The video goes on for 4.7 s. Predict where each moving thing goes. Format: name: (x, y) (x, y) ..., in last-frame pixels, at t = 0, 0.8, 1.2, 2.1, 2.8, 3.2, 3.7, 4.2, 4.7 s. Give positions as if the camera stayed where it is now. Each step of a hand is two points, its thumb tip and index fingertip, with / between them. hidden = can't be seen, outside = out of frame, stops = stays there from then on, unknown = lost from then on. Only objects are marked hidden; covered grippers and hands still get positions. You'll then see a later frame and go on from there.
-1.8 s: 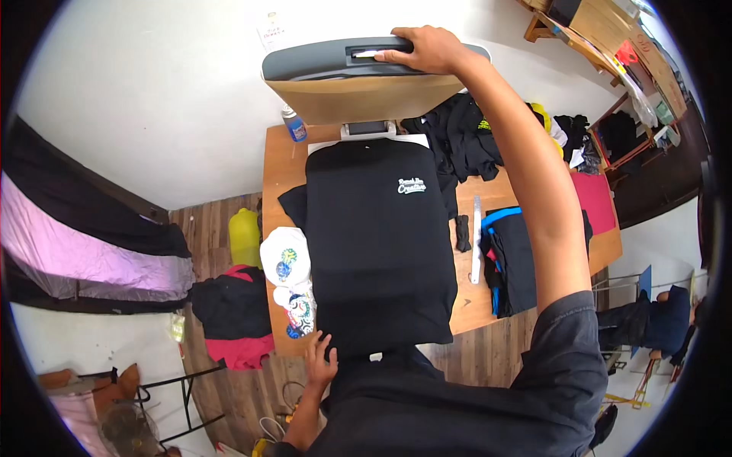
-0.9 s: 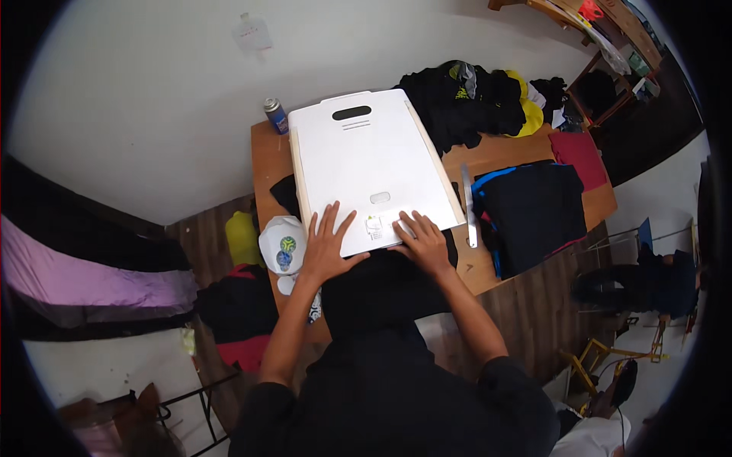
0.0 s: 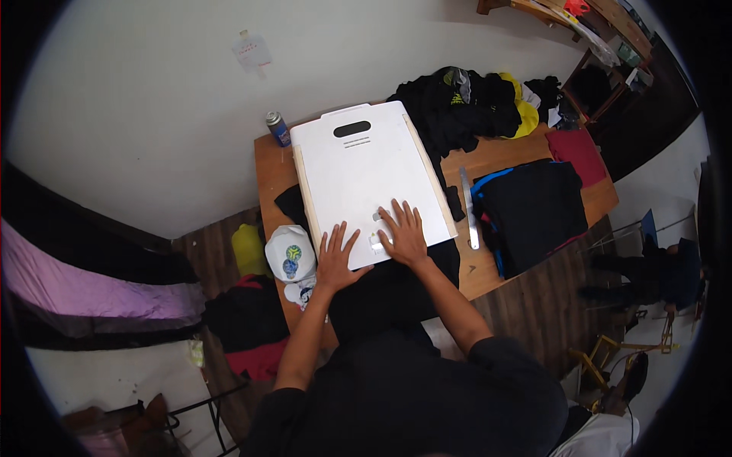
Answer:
white paper tray with round patches: (291, 254) (291, 254) (290, 254) (274, 242) (371, 207) stops
red and black thread snips: (310, 299) (310, 299) (310, 299) (310, 299) (310, 299) (310, 299) (306, 303) (309, 305) (413, 268)
left hand: (365, 264)/(351, 229) (358, 266)/(343, 237) (302, 276)/(282, 265) (287, 271)/(281, 271) (383, 255)/(365, 239) (304, 308)/(291, 304) (297, 308)/(285, 304) (303, 313)/(303, 311) (362, 320)/(356, 311)
right hand: (382, 229)/(382, 208) (388, 225)/(386, 209) (409, 220)/(401, 211) (400, 214)/(411, 228) (419, 212)/(423, 224) (412, 214)/(417, 217) (412, 214)/(416, 215) (404, 254)/(404, 250) (398, 270)/(394, 278)

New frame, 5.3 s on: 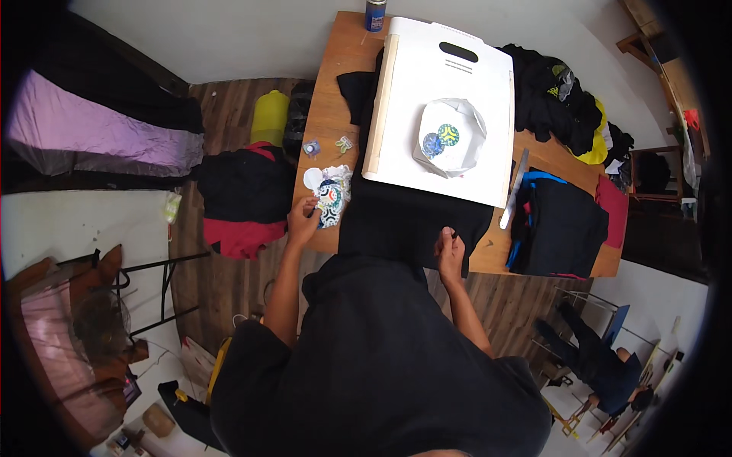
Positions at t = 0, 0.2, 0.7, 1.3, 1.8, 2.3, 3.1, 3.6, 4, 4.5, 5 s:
white paper tray with round patches: (450, 137) (450, 137) (450, 137) (450, 137) (450, 137) (450, 137) (450, 137) (450, 137) (450, 137) (449, 137) (443, 171)
red and black thread snips: (453, 236) (457, 234) (453, 237) (453, 235) (455, 238) (455, 234) (454, 241) (454, 252) (464, 245) (499, 170) (492, 195)
round white emblem patch: hidden hidden hidden hidden hidden hidden hidden hidden (330, 184) (355, 185) (398, 189)
bunch of colourful round patches: (329, 197) (330, 195) (331, 194) (334, 191) (335, 192) (335, 193) (333, 198) (336, 201) (352, 203) stops
left hand: (314, 205)/(313, 195) (323, 203)/(314, 189) (328, 206)/(317, 191) (342, 194)/(330, 176) (336, 182)/(324, 171) (335, 200)/(329, 185) (331, 185)/(324, 175) (328, 174)/(326, 171) (328, 177)/(324, 170) (346, 183)/(339, 181) (386, 180)/(378, 172)
right hand: (444, 224)/(443, 242) (446, 221)/(444, 240) (441, 225)/(441, 243) (439, 224)/(441, 241) (440, 225)/(441, 242) (442, 221)/(443, 238) (440, 230)/(441, 246) (438, 239)/(439, 255) (448, 230)/(451, 246) (471, 159)/(477, 171) (462, 193)/(469, 192)

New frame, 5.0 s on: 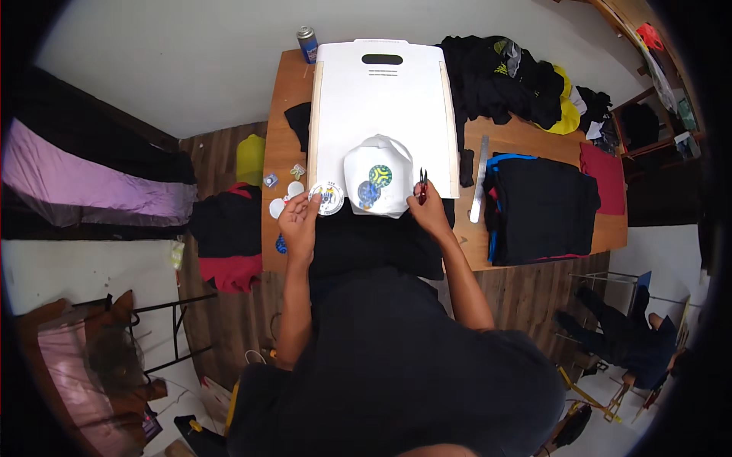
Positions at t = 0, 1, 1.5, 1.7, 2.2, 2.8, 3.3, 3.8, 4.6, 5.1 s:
red and black thread snips: (423, 185) (416, 182) (382, 197) (383, 199) (381, 195) (379, 197) (380, 199) (381, 193) (380, 198) (380, 200)
round white emblem patch: (327, 199) (356, 193) (353, 194) (352, 194) (357, 196) stops
left hand: (311, 193)/(307, 187) (341, 185)/(340, 180) (350, 183)/(352, 182) (348, 183)/(350, 184) (354, 184)/(354, 188) (354, 185)/(354, 190) (356, 185)/(357, 189) (359, 185)/(358, 188) (358, 187)/(357, 191) (359, 188)/(356, 194)
right hand: (407, 192)/(413, 190) (397, 182)/(398, 183) (373, 195)/(366, 196) (384, 195)/(368, 203) (389, 199)/(371, 212) stops

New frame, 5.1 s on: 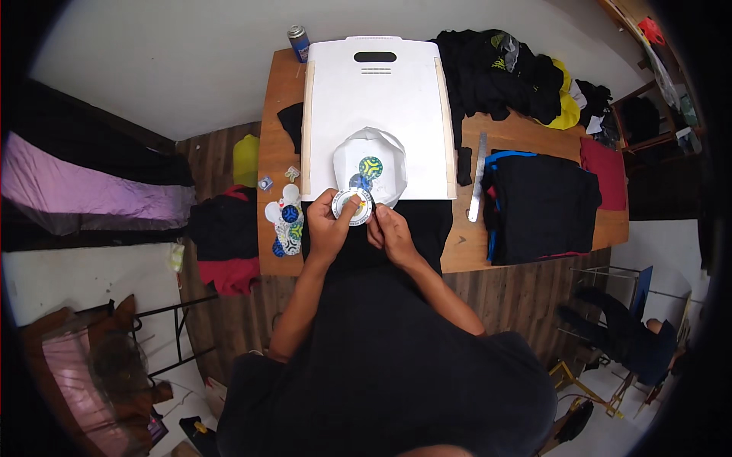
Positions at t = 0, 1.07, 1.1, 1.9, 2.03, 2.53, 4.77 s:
right hand: (380, 205)/(365, 221) (380, 206)/(365, 222) (380, 205)/(365, 222) (364, 200)/(362, 198) (361, 204)/(358, 204) (376, 203)/(361, 217) (377, 203)/(363, 218)

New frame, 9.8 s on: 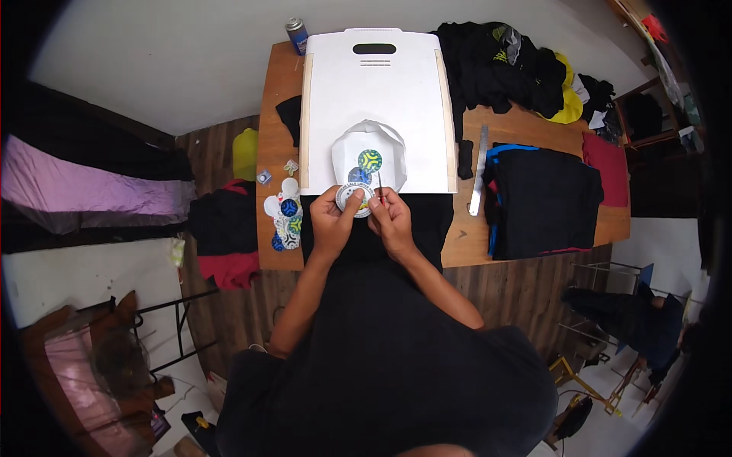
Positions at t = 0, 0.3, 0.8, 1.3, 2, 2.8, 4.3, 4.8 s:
right hand: (368, 194)/(365, 193) (375, 197)/(361, 206) (375, 199)/(361, 213) (375, 198)/(361, 213) (368, 194)/(368, 194) (378, 196)/(361, 212) stops

